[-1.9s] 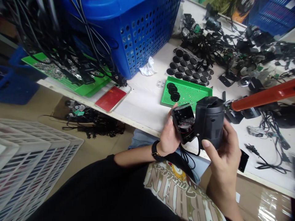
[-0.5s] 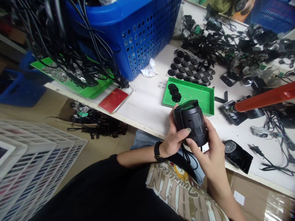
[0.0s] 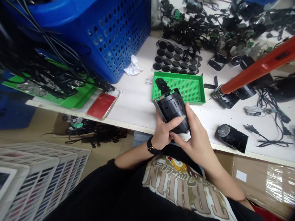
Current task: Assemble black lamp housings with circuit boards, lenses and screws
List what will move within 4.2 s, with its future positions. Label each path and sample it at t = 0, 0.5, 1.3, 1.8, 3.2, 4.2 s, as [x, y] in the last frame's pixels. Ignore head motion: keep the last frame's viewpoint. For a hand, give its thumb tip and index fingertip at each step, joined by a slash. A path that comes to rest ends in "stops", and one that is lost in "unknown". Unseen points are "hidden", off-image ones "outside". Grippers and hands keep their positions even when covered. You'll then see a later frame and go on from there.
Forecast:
black lamp housing with bracket and cord: [173, 112] [175, 109] [175, 126] [188, 138] [189, 113] hidden
left hand: [182, 116]/[169, 100] [171, 108]/[173, 106] [175, 134]/[176, 121] unknown
right hand: [174, 132]/[186, 101] [174, 131]/[191, 106] [195, 135]/[192, 115] [199, 136]/[183, 119] [194, 123]/[187, 108] unknown

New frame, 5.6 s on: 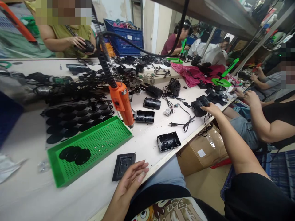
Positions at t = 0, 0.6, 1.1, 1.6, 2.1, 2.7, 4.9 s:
white LED board with wires: [168, 112] [168, 112] [168, 112] [168, 112] [167, 112] [164, 115] [134, 153]
left hand: [141, 170]/[144, 161] [134, 179]/[139, 167] [139, 181]/[145, 169] [141, 185]/[147, 171] [145, 185]/[150, 171] [138, 184]/[145, 171] [143, 156]/[134, 145]
right hand: [201, 106]/[205, 105] [166, 107]/[167, 99] [180, 130]/[179, 125] [176, 132]/[173, 130] [167, 114]/[166, 104] [164, 120]/[164, 112] unknown

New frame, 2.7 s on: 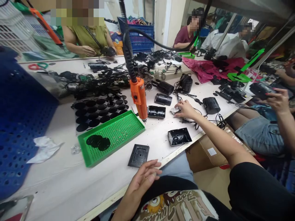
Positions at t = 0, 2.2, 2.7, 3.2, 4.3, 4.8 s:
orange electric screwdriver: [139, 97] [139, 97] [139, 97] [139, 97] [139, 97] [145, 97]
white LED board with wires: [175, 110] [148, 144] [146, 144] [140, 150] [141, 155] [143, 155]
left hand: [152, 171]/[157, 161] [156, 147]/[147, 137] [155, 147]/[146, 137] [148, 155]/[139, 143] [142, 166]/[132, 149] [111, 150]/[106, 144]

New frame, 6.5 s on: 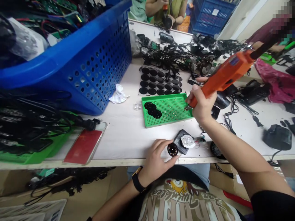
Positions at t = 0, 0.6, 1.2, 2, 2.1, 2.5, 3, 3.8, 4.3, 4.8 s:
orange electric screwdriver: [224, 76] [190, 79] [278, 125] outside outside outside outside [294, 130] [293, 130] [280, 131]
black perforated disc: [172, 149] [170, 147] [188, 154] [190, 155] [190, 154] [188, 153] [190, 154] [189, 158] [189, 149] [190, 140]
left hand: [175, 155]/[174, 142] [173, 152]/[171, 140] [193, 166]/[190, 143] [191, 161]/[192, 145] [191, 160]/[192, 145] [190, 159]/[190, 144] [191, 158]/[192, 146] [187, 161]/[196, 154] [191, 158]/[193, 142] [192, 145]/[191, 133]
right hand: [192, 85]/[196, 82] [172, 82]/[177, 82] [249, 120]/[236, 117] [252, 126]/[239, 120] [251, 126]/[239, 121] [247, 128]/[237, 120] [251, 125]/[239, 117] [266, 124]/[257, 121] [265, 124]/[254, 129] [247, 126]/[241, 120]

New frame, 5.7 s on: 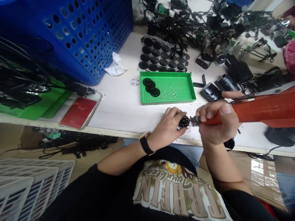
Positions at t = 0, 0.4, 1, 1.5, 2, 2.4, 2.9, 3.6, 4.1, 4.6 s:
orange electric screwdriver: [256, 109] [261, 107] [270, 103] outside [278, 56] stops
white LED board with wires: [183, 125] [183, 125] [183, 126] [183, 127] [192, 123] [226, 111] [209, 143] [227, 133] hidden hidden
white LED board with wires: hidden hidden hidden hidden [223, 112] hidden hidden [248, 122] [228, 114] [240, 131]
black perforated disc: [184, 122] [184, 122] [183, 122] [183, 121] [179, 119] [194, 108] [195, 134] hidden hidden hidden
black half housing with clear lens: [230, 144] [230, 144] [230, 144] [230, 144] [230, 144] [213, 136] stops
left hand: [187, 128]/[189, 115] [186, 127]/[189, 116] [185, 127]/[187, 121] [186, 128]/[187, 115] [184, 127]/[185, 109] [206, 119]/[196, 99] [194, 139]/[201, 129] [220, 129]/[224, 117] [215, 120]/[220, 121] [224, 132]/[226, 112]
right hand: [222, 104]/[223, 110] [218, 103]/[222, 100] [204, 106]/[207, 103] [217, 103]/[219, 99] [217, 108]/[251, 87] [208, 138]/[229, 127] [215, 120]/[215, 117] [264, 121]/[262, 117] [240, 110]/[237, 107] [265, 132]/[268, 129]

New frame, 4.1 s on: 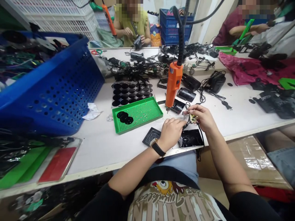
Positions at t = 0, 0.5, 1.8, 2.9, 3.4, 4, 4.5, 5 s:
orange electric screwdriver: [174, 83] [174, 83] [174, 83] [174, 83] [169, 80] [152, 92] [150, 93] [193, 104]
white LED board with wires: [185, 117] [186, 128] [154, 137] hidden [156, 138] stops
black perforated disc: [129, 120] [129, 120] [128, 121] [140, 142] [139, 146] [137, 145] [136, 145] [142, 141]
left hand: [181, 125]/[186, 124] [185, 133]/[179, 117] [128, 124]/[129, 118] [144, 146]/[141, 133] [144, 150]/[138, 140] [143, 149]/[135, 140] [142, 148]/[134, 139] [147, 145]/[141, 135]
right hand: [189, 111]/[189, 109] [193, 123]/[195, 120] [154, 143]/[153, 133] [143, 138]/[148, 143] [143, 92]/[149, 86] [125, 101]/[134, 102] [125, 102]/[133, 101] [165, 103]/[162, 100]

